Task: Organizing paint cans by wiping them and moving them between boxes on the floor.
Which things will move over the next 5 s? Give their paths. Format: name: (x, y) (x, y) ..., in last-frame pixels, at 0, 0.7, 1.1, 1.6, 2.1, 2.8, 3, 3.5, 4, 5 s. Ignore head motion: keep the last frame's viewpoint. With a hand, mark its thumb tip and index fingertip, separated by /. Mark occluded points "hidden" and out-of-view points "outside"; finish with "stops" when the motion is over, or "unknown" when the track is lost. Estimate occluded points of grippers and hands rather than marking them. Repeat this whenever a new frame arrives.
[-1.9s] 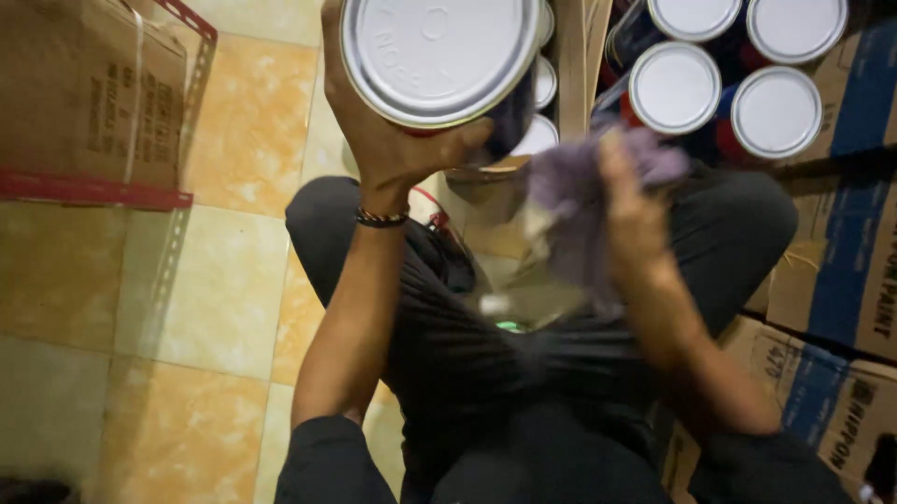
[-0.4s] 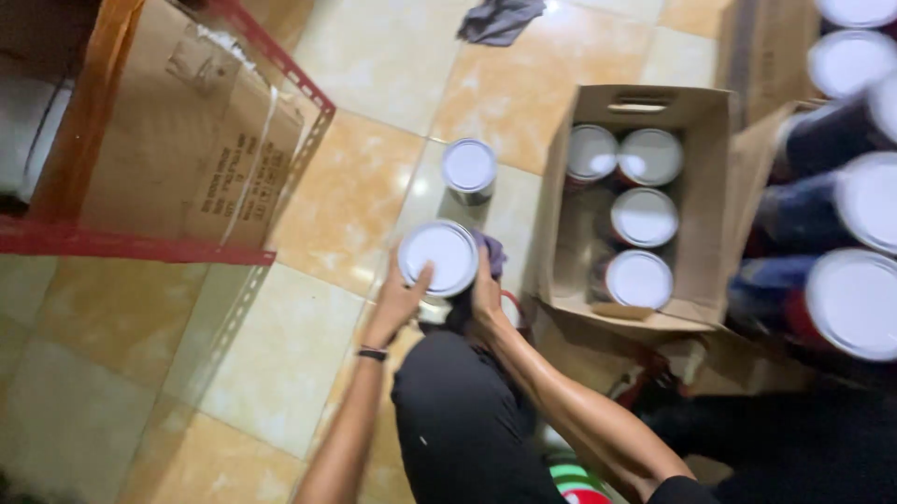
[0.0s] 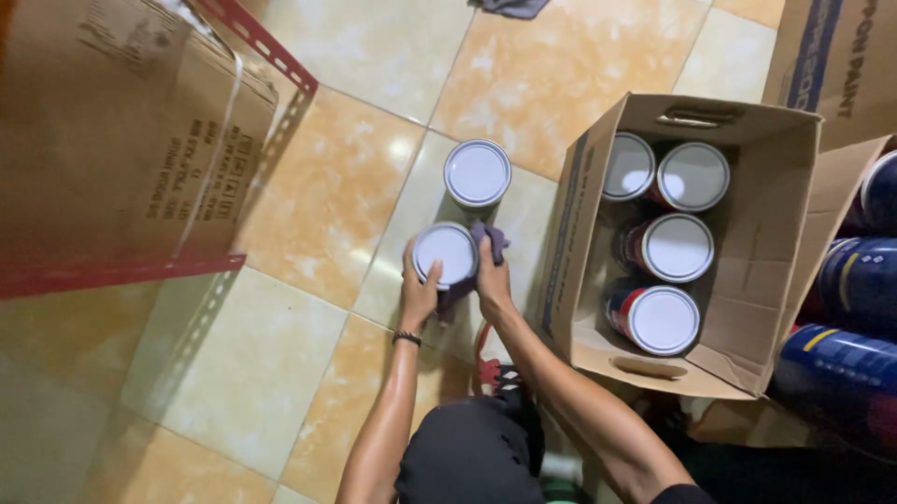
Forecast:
blue and red paint can with white lid: (656, 318) (656, 318) (656, 318) (652, 315) (647, 312) outside outside outside outside outside
purple wiping cloth: (479, 255) (723, 288) (794, 243) (619, 285) (679, 304) outside outside outside outside (755, 394)
left hand: (438, 259)/(412, 239) (425, 254)/(419, 243) (690, 231)/(702, 204) (609, 317)/(602, 321) (641, 284)/(611, 277) outside outside outside outside/(832, 472) outside
right hand: (483, 237)/(481, 247) (754, 246)/(705, 241) (735, 242)/(762, 227) (637, 303)/(650, 287) (657, 322)/(661, 328) outside outside outside outside (701, 403)/(695, 367)

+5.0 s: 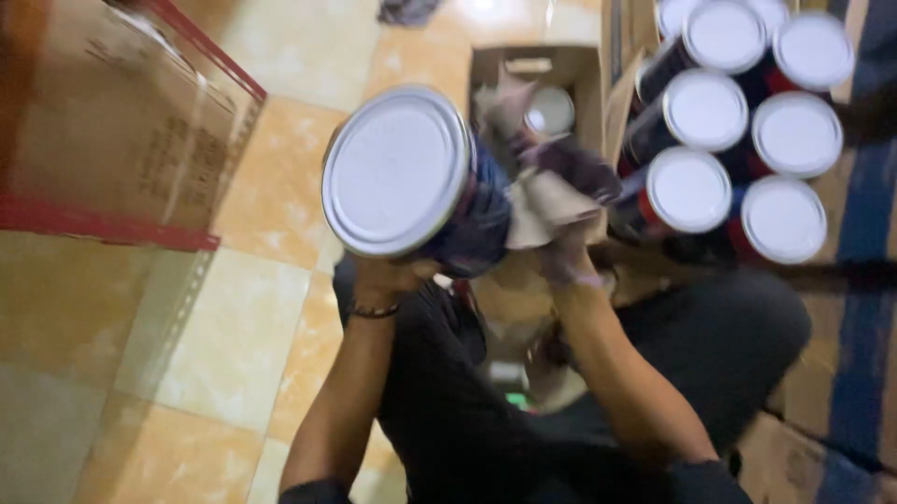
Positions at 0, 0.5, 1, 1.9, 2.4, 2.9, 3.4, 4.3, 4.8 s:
blue and red paint can with white lid: (415, 182) (365, 213) (369, 227) (355, 201) stops
purple wiping cloth: (558, 179) (420, 204) (403, 215) (592, 95) (600, 133) (581, 159) (552, 125) (537, 156) (539, 156)
left hand: (458, 255)/(363, 135) (360, 209)/(327, 202) (370, 230)/(346, 224) (485, 70)/(533, 26) (502, 97)/(591, 59) (544, 112)/(575, 94) (529, 102)/(506, 71) (517, 172)/(502, 157) (519, 174)/(504, 156)
right hand: (524, 192)/(521, 174) (399, 201)/(412, 214) (384, 205)/(395, 216) (559, 75)/(542, 89) (567, 137)/(556, 121) (549, 158)/(554, 139) (542, 136)/(556, 108) (549, 177)/(545, 150) (553, 180)/(549, 151)

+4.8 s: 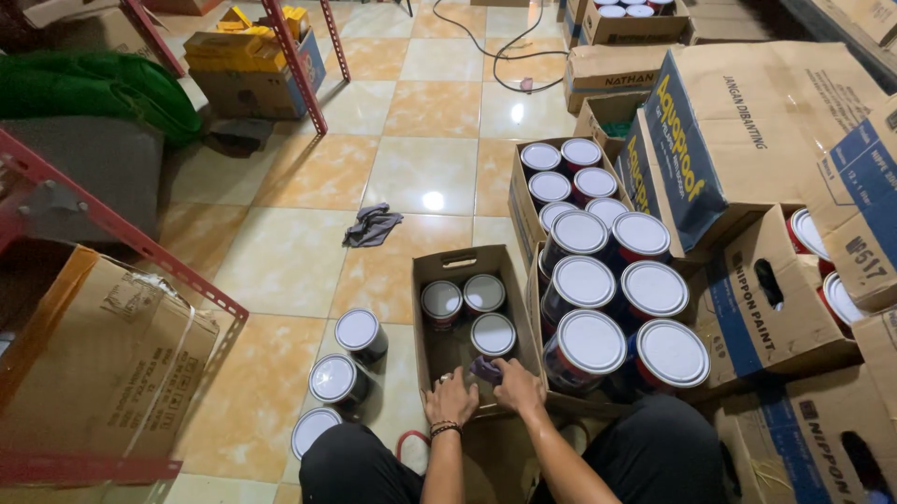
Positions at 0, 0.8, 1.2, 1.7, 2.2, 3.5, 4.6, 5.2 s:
blue and red paint can with white lid: (492, 336) (492, 336) (496, 349) (495, 341) (475, 307) (424, 376) (365, 453) (346, 465)
purple wiping cloth: (486, 370) (493, 359) (500, 340) (511, 335) (518, 307) (519, 485) (397, 433) (367, 458)
left hand: (473, 388)/(458, 373) (468, 372)/(450, 344) (485, 383)/(473, 359) (506, 369)/(486, 351) (488, 343)/(460, 279) (450, 425)/(384, 361) (368, 463)/(347, 454) (358, 483)/(365, 481)
right hand: (503, 389)/(494, 363) (510, 380)/(507, 346) (506, 360)/(511, 331) (502, 333)/(507, 327) (503, 299)/(503, 302) (477, 374)/(459, 344) (380, 418)/(382, 424) (359, 437)/(370, 444)

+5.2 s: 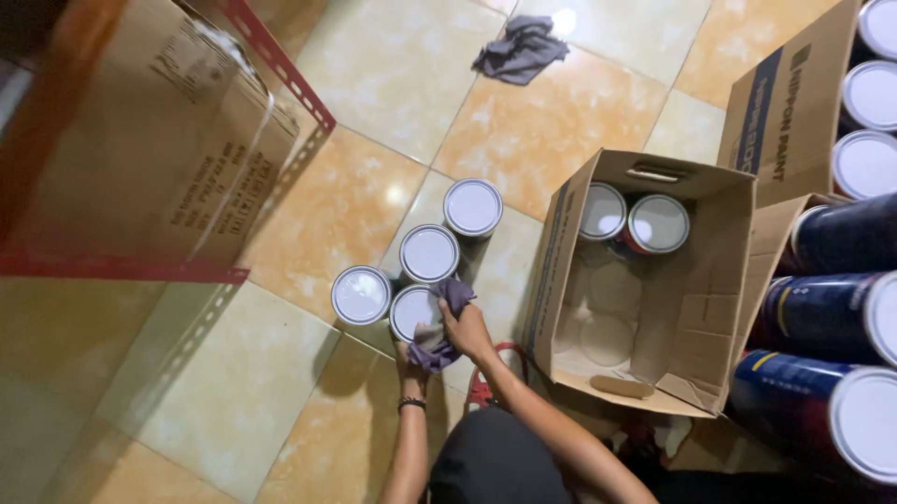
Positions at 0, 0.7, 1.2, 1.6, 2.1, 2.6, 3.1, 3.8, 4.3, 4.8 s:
blue and red paint can with white lid: (655, 225) (655, 225) (655, 225) (655, 225) (656, 227) (626, 262) (684, 317) outside outside (614, 487)
purple wiping cloth: (444, 322) (692, 330) (717, 334) (637, 320) (666, 210) (653, 226) (716, 322) outside outside (738, 405)
left hand: (420, 326)/(424, 322) (462, 348)/(451, 332) (666, 297)/(636, 269) (630, 298)/(618, 311) (615, 277)/(605, 281) (617, 288)/(593, 273) (718, 348)/(677, 284) outside outside/(792, 459) outside/(614, 470)
right hand: (443, 300)/(448, 306) (681, 319)/(672, 301) (698, 340)/(702, 324) (621, 323)/(636, 316) (663, 244)/(672, 238) (643, 248)/(668, 251) (699, 295)/(706, 304) outside outside (741, 419)/(734, 364)

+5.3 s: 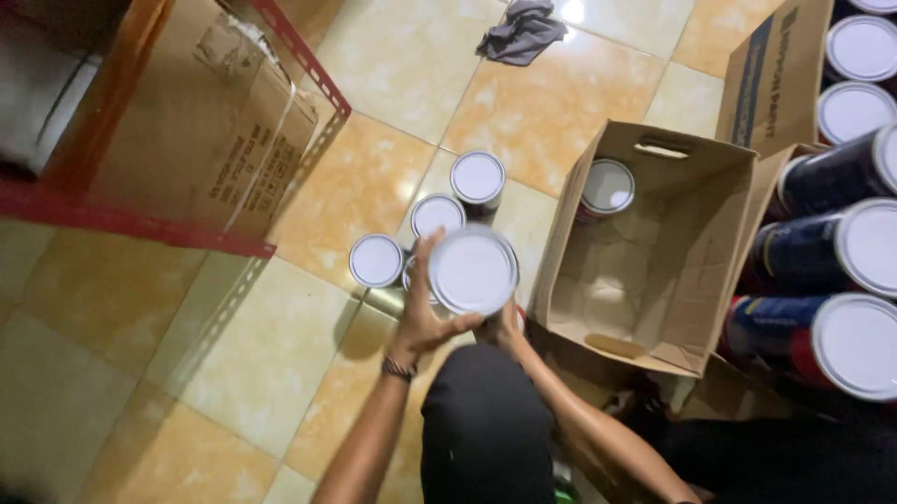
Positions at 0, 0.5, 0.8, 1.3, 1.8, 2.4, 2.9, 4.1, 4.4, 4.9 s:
blue and red paint can with white lid: (474, 274) (507, 279) (490, 272) (506, 268) stops
purple wiping cloth: (581, 283) (541, 286) (526, 287) (560, 271) (689, 262) (670, 273) stops
left hand: (486, 309)/(441, 229) (500, 274)/(486, 245) (489, 293)/(466, 278) (454, 240)/(447, 220) (660, 266)/(633, 225) (646, 278)/(625, 241) (638, 277)/(617, 243) stops
right hand: (490, 288)/(485, 282) (518, 286)/(520, 293) (525, 268)/(524, 275) (535, 282)/(535, 290) (679, 302)/(688, 283) (671, 308)/(673, 290) (666, 310)/(670, 296) stops

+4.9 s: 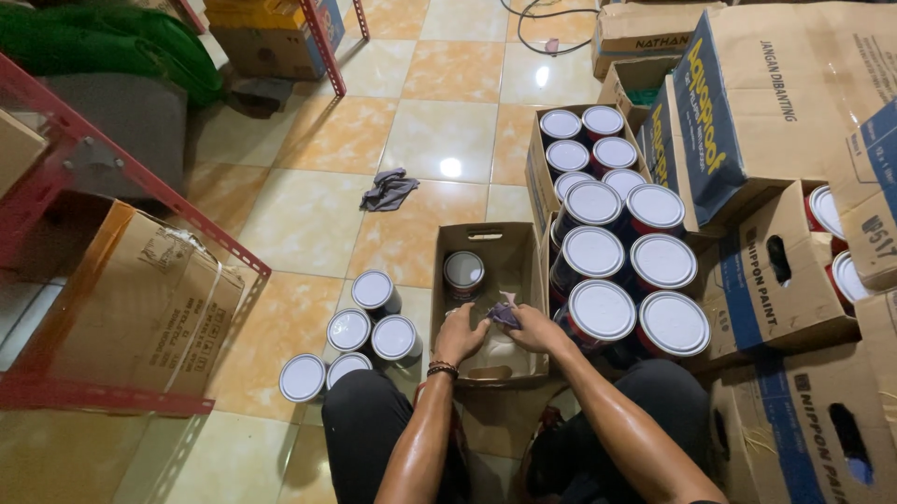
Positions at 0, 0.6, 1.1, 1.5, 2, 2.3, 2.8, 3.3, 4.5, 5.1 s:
blue and red paint can with white lid: (464, 272) (464, 272) (464, 272) (464, 272) (473, 286) (485, 283) (521, 277) (511, 378) (471, 362) (445, 359)
purple wiping cloth: (505, 314) (504, 312) (508, 312) (505, 290) (502, 301) (516, 305) (577, 283) (516, 314) (609, 403) (533, 373)
left hand: (487, 323)/(472, 306) (487, 322)/(471, 306) (482, 320)/(468, 307) (478, 324)/(470, 319) (478, 307)/(481, 324) (491, 299)/(467, 300) (532, 327)/(485, 230) (545, 388)/(494, 306) (503, 400)/(450, 314) (477, 413)/(435, 340)
right hand: (509, 336)/(514, 327) (505, 332)/(513, 326) (514, 334)/(517, 325) (495, 294)/(506, 287) (475, 296)/(491, 309) (493, 306)/(500, 324) (545, 274)/(555, 273) (493, 339)/(486, 324) (595, 424)/(595, 380) (514, 336)/(500, 312)

